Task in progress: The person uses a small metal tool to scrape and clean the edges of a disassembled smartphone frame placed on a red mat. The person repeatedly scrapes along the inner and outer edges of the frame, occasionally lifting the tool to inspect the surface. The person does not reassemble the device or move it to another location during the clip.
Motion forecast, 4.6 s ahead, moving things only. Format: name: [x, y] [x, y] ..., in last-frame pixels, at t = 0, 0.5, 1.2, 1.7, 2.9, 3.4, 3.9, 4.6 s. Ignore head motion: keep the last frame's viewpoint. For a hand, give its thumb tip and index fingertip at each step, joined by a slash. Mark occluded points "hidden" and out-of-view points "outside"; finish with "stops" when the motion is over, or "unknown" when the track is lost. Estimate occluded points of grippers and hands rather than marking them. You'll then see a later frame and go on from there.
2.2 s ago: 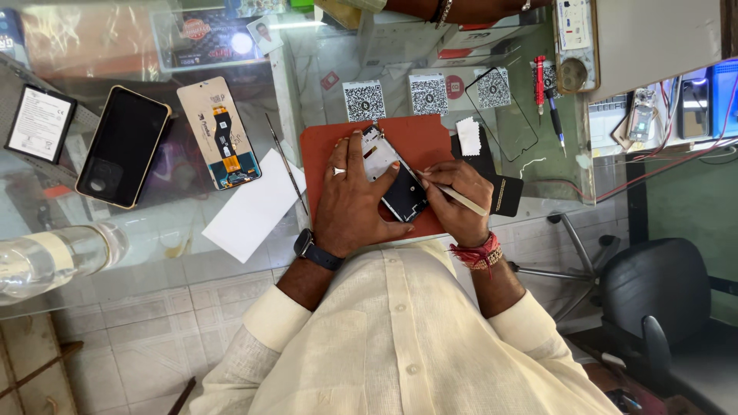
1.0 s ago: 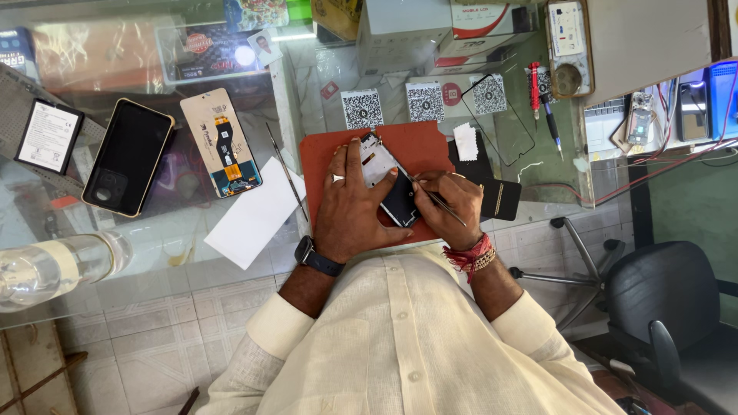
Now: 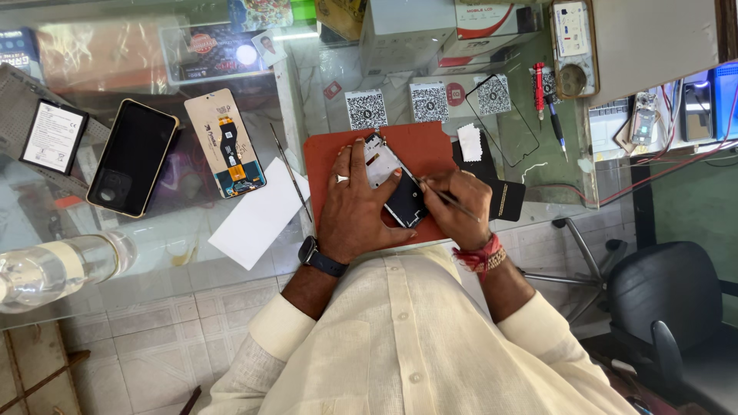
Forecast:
small metal scraping tool: [450, 202] [466, 192] [449, 205] [445, 197] [438, 187] [448, 190] [449, 186] [428, 161]
right hand: [423, 183]/[428, 183] [430, 178]/[435, 178] [423, 187]/[427, 186] [419, 183]/[424, 181] [412, 173]/[420, 176] [418, 174]/[425, 174] [418, 172]/[425, 172] [400, 150]/[406, 150]

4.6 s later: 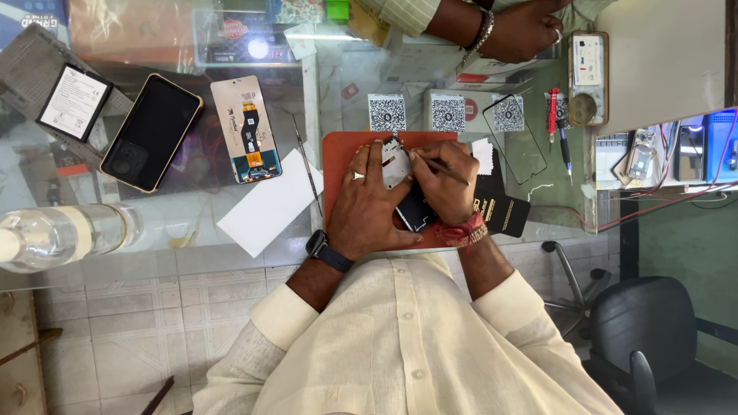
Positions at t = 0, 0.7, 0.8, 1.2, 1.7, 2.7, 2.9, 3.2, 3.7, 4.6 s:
small metal scraping tool: [441, 169] [443, 171] [450, 183] [442, 174] [444, 195] [460, 189] [461, 187] [461, 187] [451, 171] [458, 174]
right hand: [415, 156]/[421, 157] [415, 158]/[422, 158] [422, 167]/[428, 168] [415, 160]/[422, 160] [422, 176]/[428, 177] [428, 177]/[433, 174] [432, 179]/[435, 173] [430, 178]/[433, 174] [420, 162]/[426, 159] [424, 168]/[428, 165]

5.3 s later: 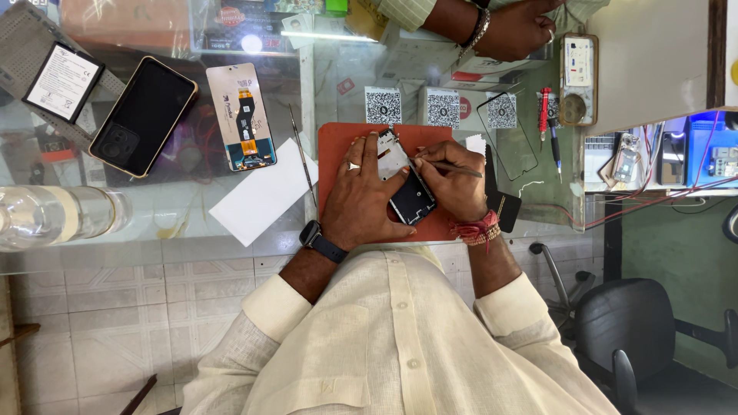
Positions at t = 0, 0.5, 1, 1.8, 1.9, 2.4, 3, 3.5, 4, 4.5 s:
small metal scraping tool: [450, 168] [453, 168] [452, 160] [444, 157] [438, 149] [443, 165] [440, 149] [440, 147] [444, 154] [453, 152]
right hand: [418, 161]/[422, 159] [418, 157]/[422, 156] [414, 153]/[420, 150] [412, 150]/[417, 147] [414, 142]/[420, 140] [412, 154]/[418, 152] [410, 144]/[414, 142] [408, 143]/[414, 140] [411, 148]/[418, 146] [417, 151]/[423, 148]

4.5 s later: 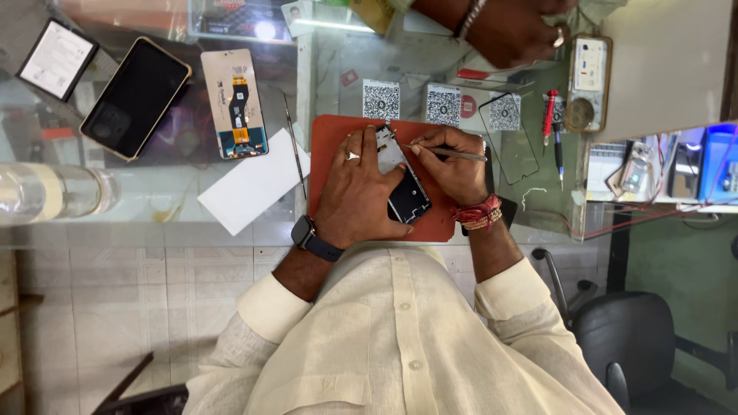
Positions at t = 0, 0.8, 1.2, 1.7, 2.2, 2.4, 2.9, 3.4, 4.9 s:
small metal scraping tool: [451, 152] [422, 145] [408, 141] [421, 140] [433, 138] [408, 141] [408, 140] [454, 118] [425, 179]
right hand: [415, 148]/[420, 146] [423, 140]/[420, 137] [395, 141]/[393, 127] [463, 90]/[470, 108] [422, 147]/[431, 150] [401, 148]/[409, 143] [416, 144]/[421, 142] [440, 134]/[433, 132] [408, 163]/[413, 159]

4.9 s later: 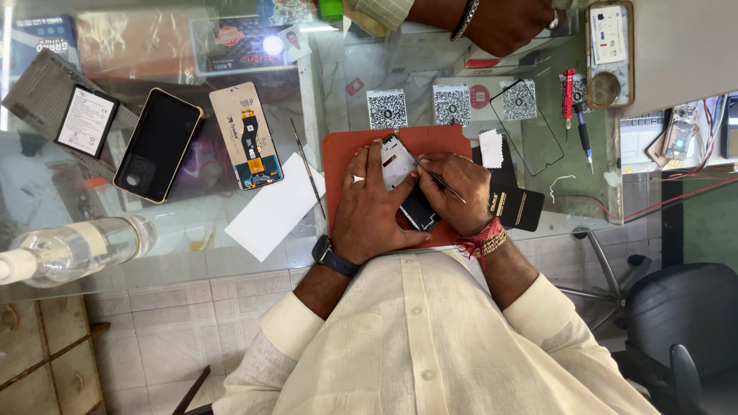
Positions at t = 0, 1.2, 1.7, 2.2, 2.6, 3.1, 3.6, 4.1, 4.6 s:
small metal scraping tool: [442, 183] [440, 184] [449, 192] [467, 221] [478, 233] [483, 238] [463, 203] [486, 225] [482, 215]
right hand: [422, 169]/[427, 165] [419, 170]/[424, 168] [429, 177]/[435, 175] [445, 201]/[450, 199] [454, 211]/[458, 210] [460, 213]/[462, 212] [440, 190]/[443, 186] [463, 211]/[465, 208] [456, 203]/[458, 199]

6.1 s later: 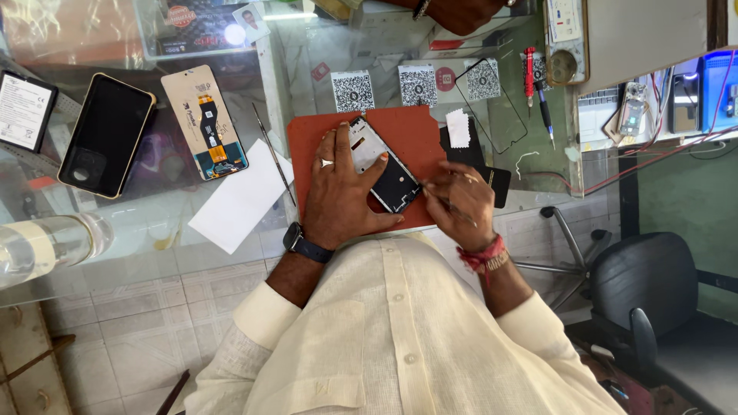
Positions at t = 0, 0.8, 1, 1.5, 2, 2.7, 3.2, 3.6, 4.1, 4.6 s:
small metal scraping tool: [450, 206] [449, 218] [437, 202] [436, 176] [419, 147] [412, 139] [422, 159] [417, 150] [433, 139] [421, 142]
right hand: [429, 187]/[431, 190] [426, 192]/[431, 196] [416, 181]/[421, 183] [411, 163]/[412, 163] [393, 139]/[395, 139] [385, 132]/[387, 129] [393, 145]/[397, 145] [391, 139]/[393, 136] [403, 126]/[405, 124] [391, 137]/[396, 132]

